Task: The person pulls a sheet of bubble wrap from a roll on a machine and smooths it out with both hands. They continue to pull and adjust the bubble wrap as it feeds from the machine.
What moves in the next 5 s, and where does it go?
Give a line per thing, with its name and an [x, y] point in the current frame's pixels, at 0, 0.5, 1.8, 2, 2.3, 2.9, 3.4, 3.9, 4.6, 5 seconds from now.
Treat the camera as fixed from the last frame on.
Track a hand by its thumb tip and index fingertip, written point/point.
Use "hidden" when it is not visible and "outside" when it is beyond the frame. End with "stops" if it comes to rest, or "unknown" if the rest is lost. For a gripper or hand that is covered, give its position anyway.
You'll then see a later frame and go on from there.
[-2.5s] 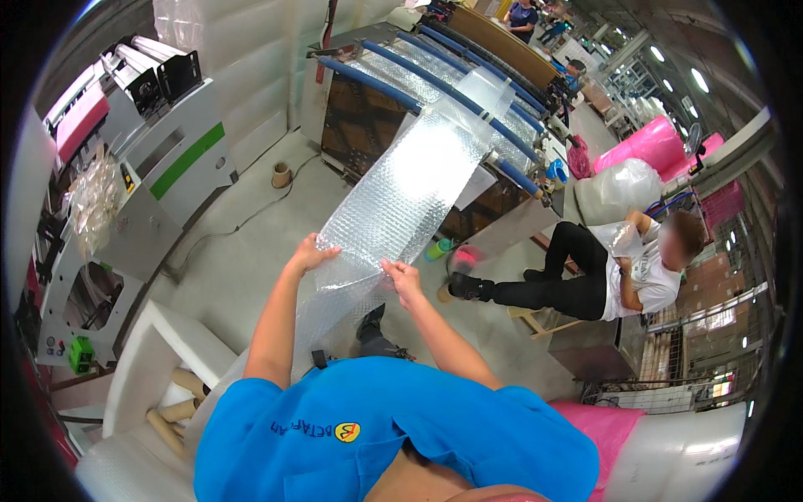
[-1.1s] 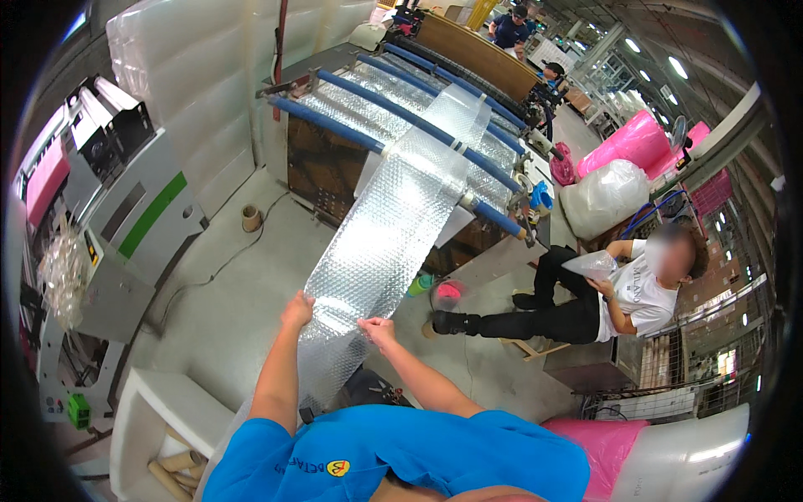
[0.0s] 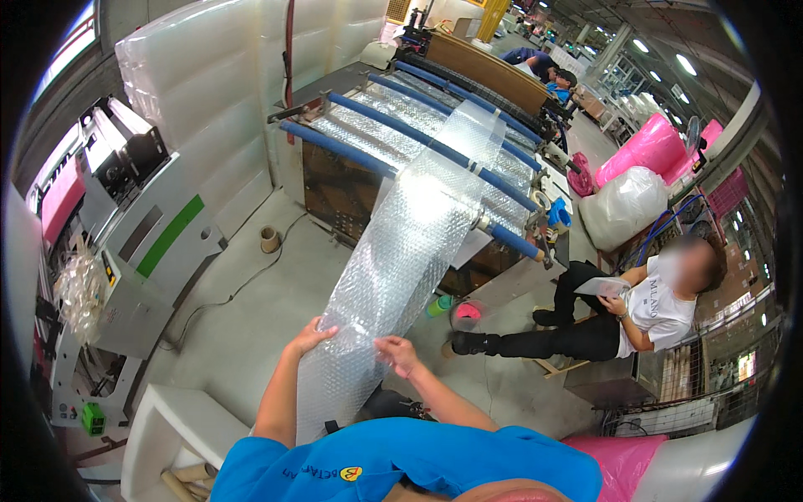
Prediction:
long clear bubble wrap sheet: [388, 272] [368, 315] [379, 306] [387, 289] [399, 267] [379, 285] [367, 312] [359, 326] [370, 304] [393, 266]
left hand: [338, 330]/[326, 321] [311, 345]/[296, 340] [317, 334]/[311, 334] [331, 309]/[324, 314] [351, 273]/[344, 279] [345, 335]/[332, 327] [322, 363]/[305, 347] [301, 353]/[292, 348] [305, 358]/[296, 354] [327, 317]/[316, 317]
right hand: [381, 342]/[378, 341] [372, 366]/[369, 369] [373, 364]/[375, 366] [385, 340]/[387, 342] [404, 304]/[405, 307] [402, 327]/[400, 323] [381, 358]/[376, 358] [366, 369]/[368, 371] [364, 374]/[369, 377] [384, 330]/[386, 335]

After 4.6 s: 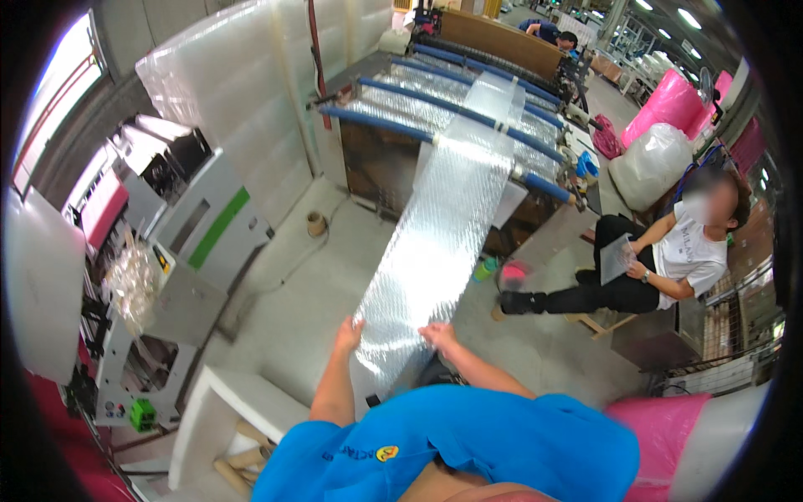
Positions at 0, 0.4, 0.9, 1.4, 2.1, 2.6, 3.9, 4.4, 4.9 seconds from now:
long clear bubble wrap sheet: [420, 260] [438, 224] [446, 209] [433, 234] [417, 264] [422, 261] [439, 216] [427, 246] [416, 263]
left hand: [362, 318]/[353, 317] [381, 277]/[370, 280] [401, 237]/[389, 241] [384, 297]/[367, 298] [343, 313]/[336, 317] [348, 317]/[345, 324] [385, 257]/[374, 268] [380, 312]/[363, 304] [351, 304]/[343, 306]
right hand: [420, 327]/[425, 330] [436, 284]/[438, 289] [455, 242]/[457, 247] [433, 287]/[437, 287] [418, 326]/[417, 331] [417, 330]/[420, 335] [443, 254]/[445, 258] [420, 308]/[427, 312] [417, 320]/[418, 323]

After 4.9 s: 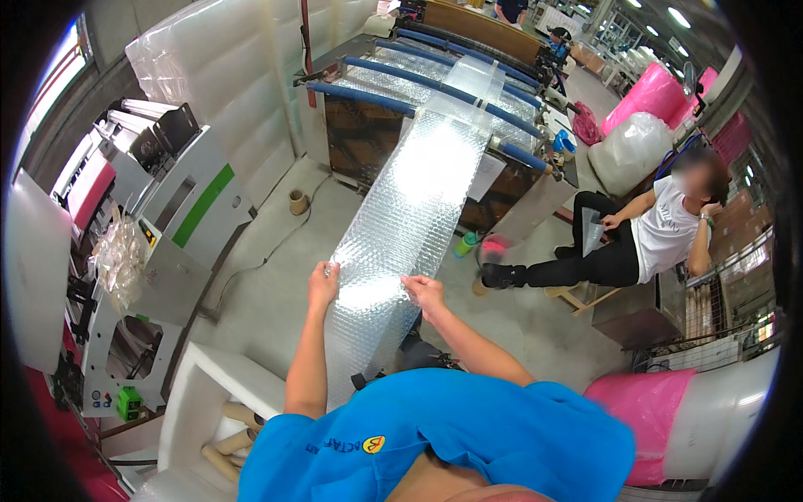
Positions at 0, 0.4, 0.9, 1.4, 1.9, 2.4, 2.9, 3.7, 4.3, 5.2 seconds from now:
long clear bubble wrap sheet: [401, 223] [403, 232] [411, 222] [429, 199] [431, 178] [413, 217] [400, 223] [416, 216] [415, 208] [422, 188]
left hand: [338, 265]/[330, 268] [339, 268]/[334, 276] [347, 279]/[338, 284] [363, 251]/[353, 257] [382, 200]/[373, 207] [360, 281]/[344, 281] [339, 276]/[324, 275] [349, 289]/[335, 289] [357, 275]/[344, 277] [378, 241]/[359, 244]
right hand: [403, 278]/[404, 282] [403, 282]/[406, 286] [403, 294]/[406, 298] [415, 265]/[416, 270] [436, 210]/[438, 215] [402, 288]/[404, 292] [408, 278]/[410, 285] [402, 294]/[407, 299] [413, 275]/[415, 280] [418, 250]/[415, 252]

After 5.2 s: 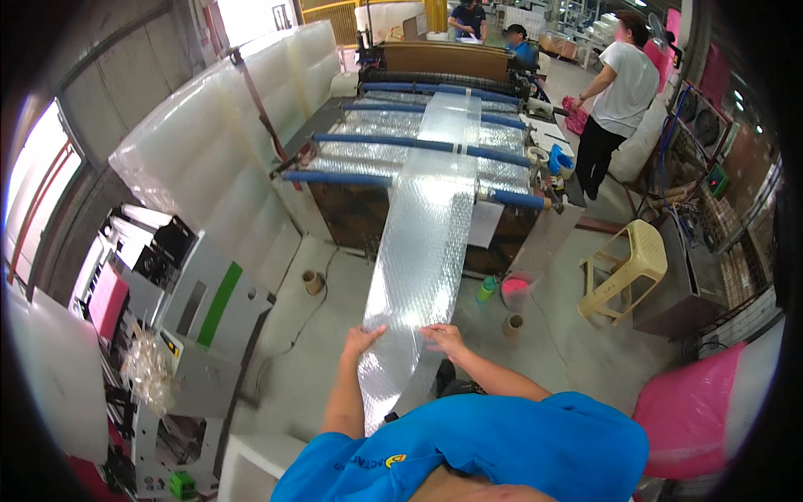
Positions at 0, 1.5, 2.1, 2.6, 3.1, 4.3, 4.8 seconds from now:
long clear bubble wrap sheet: [418, 264] [415, 280] [392, 268] [409, 230] [395, 254] [402, 311] [421, 294]
left hand: [384, 328]/[369, 330] [366, 351]/[359, 358] [354, 319]/[352, 325] [396, 303]/[388, 306] [382, 315]/[376, 321] [337, 347]/[338, 355] [363, 364]/[356, 368]
right hand: [425, 330]/[424, 330] [417, 355]/[421, 358] [408, 325]/[411, 326] [406, 268]/[410, 268] [396, 298]/[403, 300] [417, 359]/[419, 360] [419, 369]/[425, 371]

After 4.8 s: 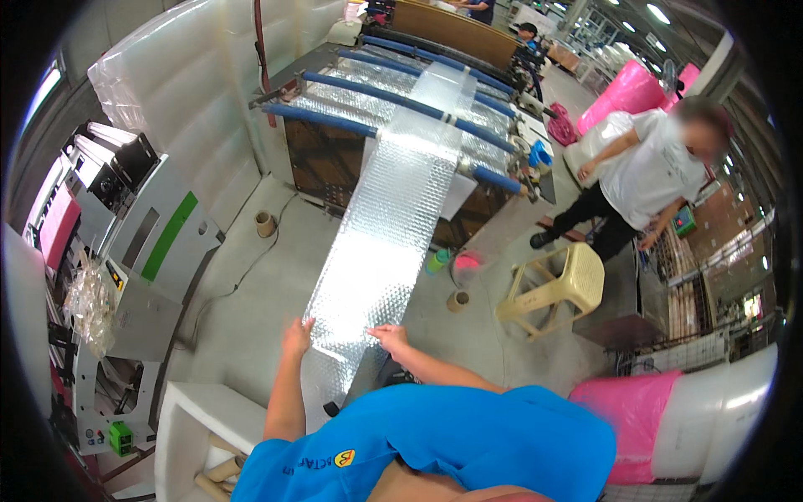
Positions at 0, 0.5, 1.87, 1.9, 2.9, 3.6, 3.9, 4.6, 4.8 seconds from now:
long clear bubble wrap sheet: [379, 251] [386, 221] [364, 260] [363, 262] [379, 246] [385, 212] [389, 207] [377, 229] [371, 245]
left hand: [311, 316]/[302, 321] [336, 259]/[324, 265] [314, 296]/[301, 298] [315, 299]/[302, 300] [320, 327]/[313, 336] [341, 250]/[330, 253] [343, 242]/[328, 248] [337, 291]/[315, 283] [321, 301]/[304, 297]
right hand: [368, 328]/[373, 331] [391, 268]/[393, 271] [380, 310]/[378, 312] [379, 313]/[377, 314] [368, 340]/[374, 339] [389, 258]/[392, 262] [393, 250]/[396, 253] [390, 277]/[393, 274] [387, 291]/[391, 286]

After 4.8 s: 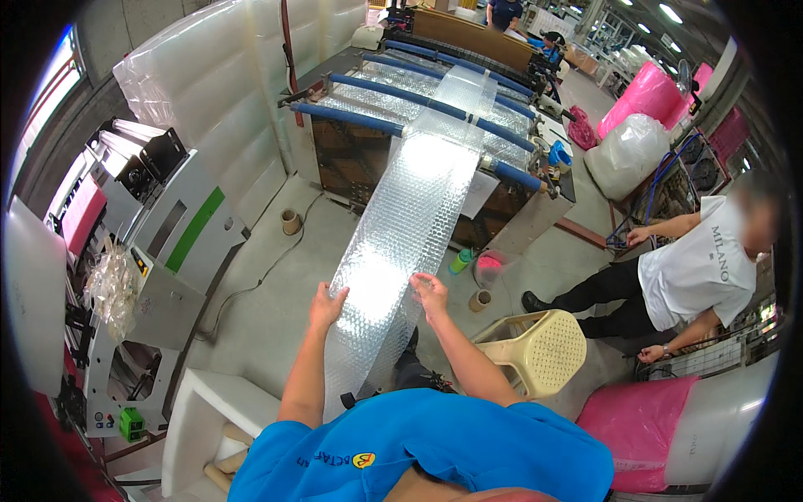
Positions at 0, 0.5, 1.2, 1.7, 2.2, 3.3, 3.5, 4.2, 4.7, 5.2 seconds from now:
long clear bubble wrap sheet: [399, 236] [395, 238] [398, 243] [415, 212] [419, 193] [399, 241] [399, 243] [408, 236] [413, 205] [413, 206]
left hand: [348, 289]/[331, 285] [328, 281]/[324, 285] [400, 380]/[516, 291] [449, 159]/[490, 122] [377, 197]/[372, 207] [342, 289]/[329, 287] [341, 285]/[331, 284] [350, 287]/[342, 297] [372, 229]/[362, 238] [382, 248]/[363, 246]
right hand: [413, 281]/[417, 277] [399, 294]/[402, 289] [398, 297]/[401, 297] [424, 234]/[425, 235] [431, 218]/[431, 217] [404, 292]/[409, 280] [402, 291]/[402, 285] [401, 295]/[405, 299] [421, 242]/[425, 246] [414, 262]/[417, 266]

